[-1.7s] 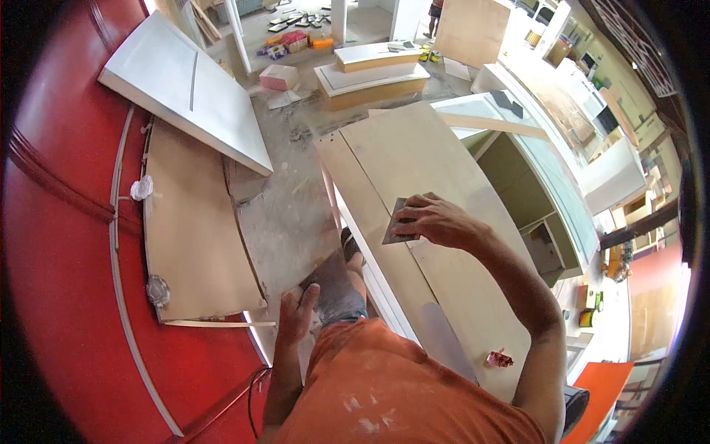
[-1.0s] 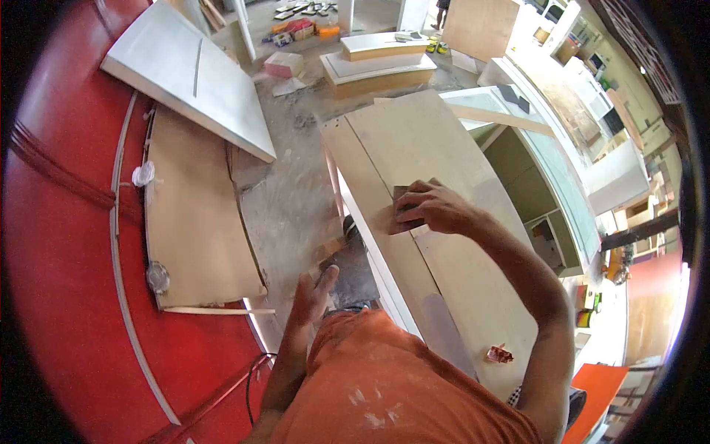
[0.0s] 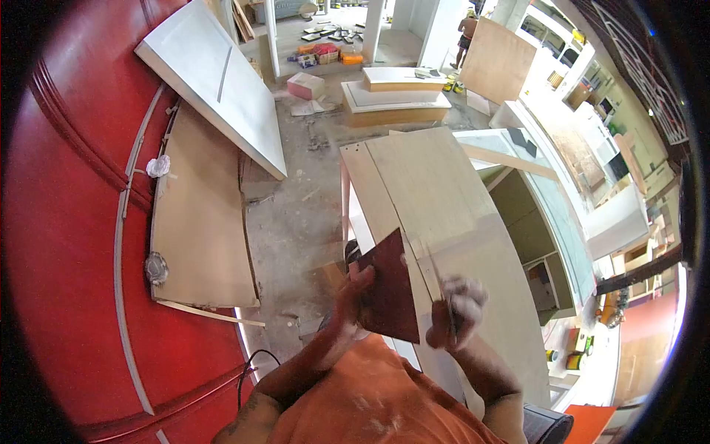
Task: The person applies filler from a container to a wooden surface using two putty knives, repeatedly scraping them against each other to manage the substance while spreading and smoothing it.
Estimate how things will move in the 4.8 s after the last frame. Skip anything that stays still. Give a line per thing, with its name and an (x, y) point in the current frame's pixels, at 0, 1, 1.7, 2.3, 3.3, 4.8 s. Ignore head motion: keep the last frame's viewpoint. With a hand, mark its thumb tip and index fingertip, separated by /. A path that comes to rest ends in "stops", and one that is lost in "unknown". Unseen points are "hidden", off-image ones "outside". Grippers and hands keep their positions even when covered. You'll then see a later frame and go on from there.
wide metal putty knife: (388, 289) (369, 283) (329, 278) (343, 267) (326, 280) (323, 252)
smaller metal putty knife: (442, 291) (407, 209) (360, 160) (364, 152) (356, 141) (388, 157)
left hand: (369, 269)/(388, 254) (359, 279)/(364, 266) (320, 274)/(324, 271) (328, 259)/(333, 258) (310, 270)/(316, 273) (316, 251)/(318, 248)
right hand: (428, 313)/(440, 309) (420, 204)/(415, 198) (373, 161)/(359, 152) (374, 151)/(362, 151) (352, 144)/(362, 145) (392, 162)/(389, 159)

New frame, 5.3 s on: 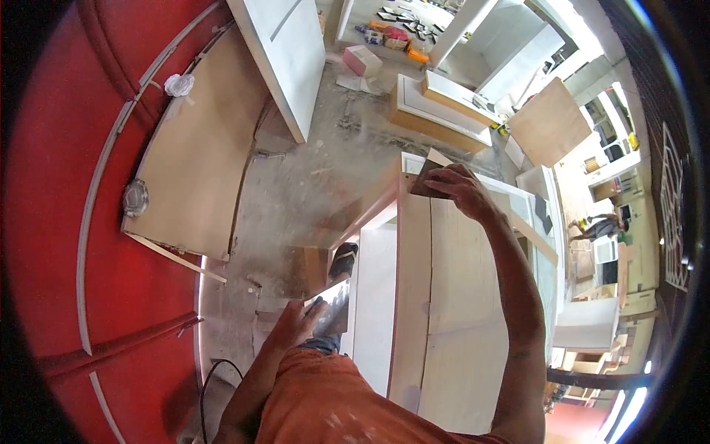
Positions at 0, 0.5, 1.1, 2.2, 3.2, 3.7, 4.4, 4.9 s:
wide metal putty knife: (331, 309) (328, 307) (339, 310) (413, 377) (345, 344) (355, 348) (349, 345) (352, 358)
smaller metal putty knife: (430, 178) (431, 171) (452, 185) (459, 344) (448, 247) (445, 237) (475, 275) (471, 274)
left hand: (324, 303)/(320, 309) (322, 302)/(319, 306) (322, 296)/(326, 298) (406, 360)/(414, 341) (340, 345)/(339, 332) (348, 350)/(348, 339) stops
right hand: (452, 193)/(430, 183) (452, 179)/(432, 172) (462, 193)/(453, 185) (455, 365)/(464, 350) (461, 261)/(444, 245) (460, 248)/(438, 243) (488, 281)/(468, 272) (483, 277)/(464, 271)

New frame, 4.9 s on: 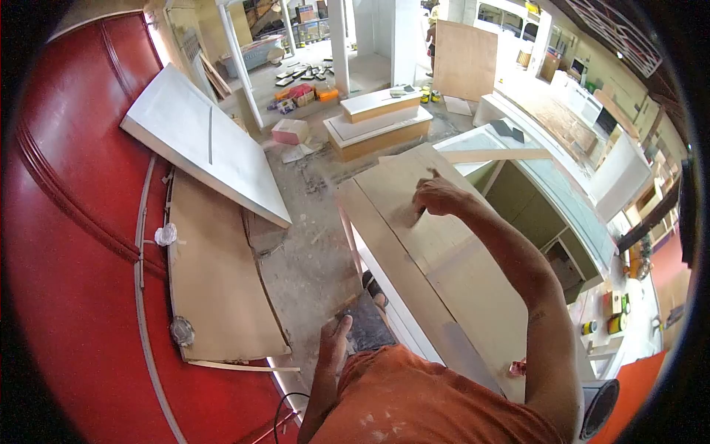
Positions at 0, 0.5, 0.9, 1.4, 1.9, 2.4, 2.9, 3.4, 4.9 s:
wide metal putty knife: (367, 323) (392, 316) (474, 317) (500, 403) (498, 393) (515, 383) (523, 388) (549, 396) (545, 378)
smaller metal putty knife: (418, 212) (454, 248) (501, 348) hidden (619, 407) (613, 408) (614, 401) hidden (576, 371)
left hand: (353, 318)/(356, 315) (372, 304)/(381, 293) (465, 314)/(479, 312) (511, 385)/(506, 382) (504, 375)/(504, 368) (524, 362)/(521, 359) (532, 367)/(528, 369) (560, 374)/(557, 379) (553, 353)/(552, 356)
right hand: (429, 207)/(412, 213) (468, 240)/(452, 241) (505, 364)/(507, 346) unknown

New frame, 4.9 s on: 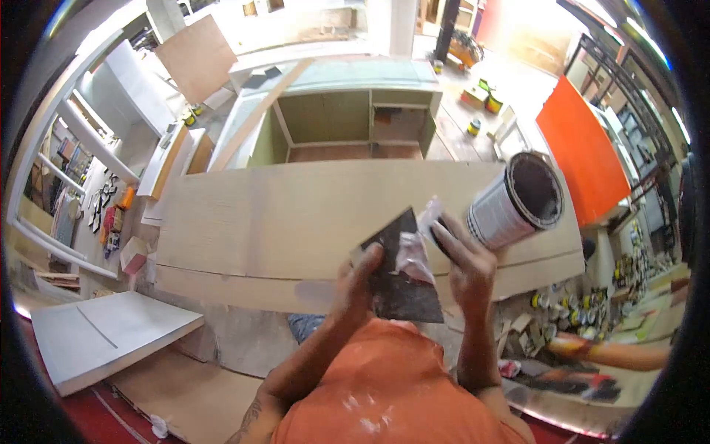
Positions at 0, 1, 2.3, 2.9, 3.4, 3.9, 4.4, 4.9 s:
wide metal putty knife: (401, 272) (345, 288) (352, 295) (359, 293) (369, 292) (322, 261) (340, 283) (324, 284)
smaller metal putty knife: (435, 228) (415, 258) (419, 247) (424, 254) (389, 267) (454, 238) (376, 238) (348, 301)
left hand: (372, 250)/(388, 244) (321, 271)/(333, 266) (334, 278)/(344, 272) (339, 275)/(350, 271) (348, 268)/(373, 262) (288, 257)/(307, 245) (334, 287)/(332, 265) (300, 274)/(323, 265)
right hand: (446, 247)/(442, 227) (428, 269)/(426, 261) (431, 255)/(425, 251) (434, 257)/(425, 252) (407, 299)/(389, 285) (460, 249)/(460, 233) (397, 229)/(390, 221) (336, 318)/(344, 303)

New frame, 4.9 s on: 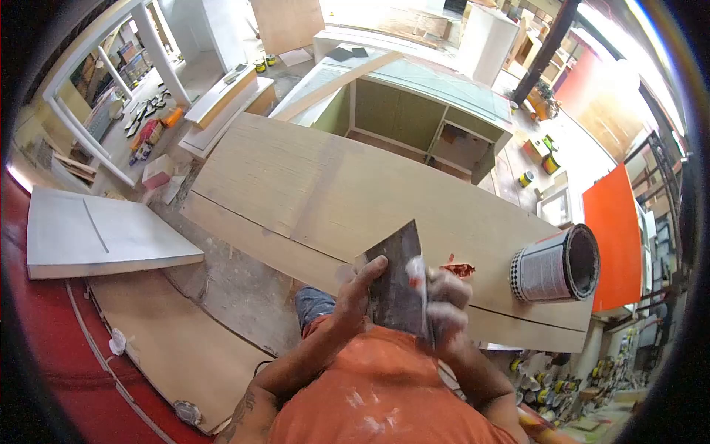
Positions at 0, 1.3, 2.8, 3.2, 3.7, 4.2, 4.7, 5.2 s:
wide metal putty knife: (397, 280) (383, 281) (406, 263) (394, 278) (384, 289) (369, 288) (357, 282) (360, 279)
smaller metal putty knife: (428, 305) (417, 261) (445, 267) (514, 255) (467, 261) (419, 286) (395, 272) (395, 286)
left hand: (380, 262)/(401, 260) (370, 268)/(382, 259) (399, 268)/(400, 249) (380, 276)/(390, 261) (368, 274)/(383, 265) (357, 273)/(373, 267) (348, 271)/(356, 266) (348, 268)/(363, 263)
right hand: (406, 318)/(428, 307) (444, 304)/(431, 291) (454, 269)/(450, 260) (499, 279)/(503, 256) (459, 292)/(456, 275) (438, 315)/(416, 302) (421, 306)/(394, 295) (414, 315)/(388, 300)

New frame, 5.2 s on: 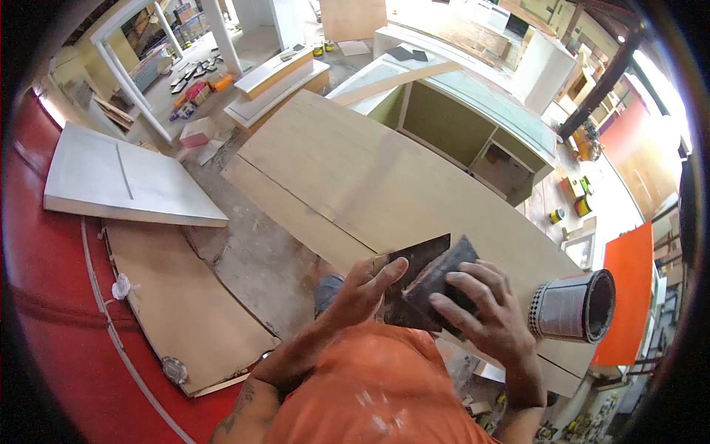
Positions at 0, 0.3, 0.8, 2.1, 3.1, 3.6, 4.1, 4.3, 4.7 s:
wide metal putty knife: (410, 272) (415, 278) (423, 235) (447, 270) (436, 278) (434, 267) (451, 290) (437, 241) (452, 285)
smaller metal putty knife: (444, 285) (448, 302) (494, 285) (492, 279) (479, 273) (468, 278) (491, 251) (504, 289) (500, 255)
left hand: (402, 259)/(415, 257) (401, 253)/(420, 255) (397, 233)/(400, 227) (434, 250)/(444, 251) (423, 263)/(429, 268) (421, 265)/(427, 267) (425, 258)/(441, 262) (410, 234)/(412, 240) (443, 273)/(445, 260)
right hand: (453, 318)/(436, 297) (441, 328)/(439, 312) (508, 284)/(509, 275) (505, 312)/(499, 295) (486, 310)/(480, 294) (478, 315)/(468, 297) (483, 271)/(492, 251) (523, 293)/(520, 278) (519, 260)/(510, 255)

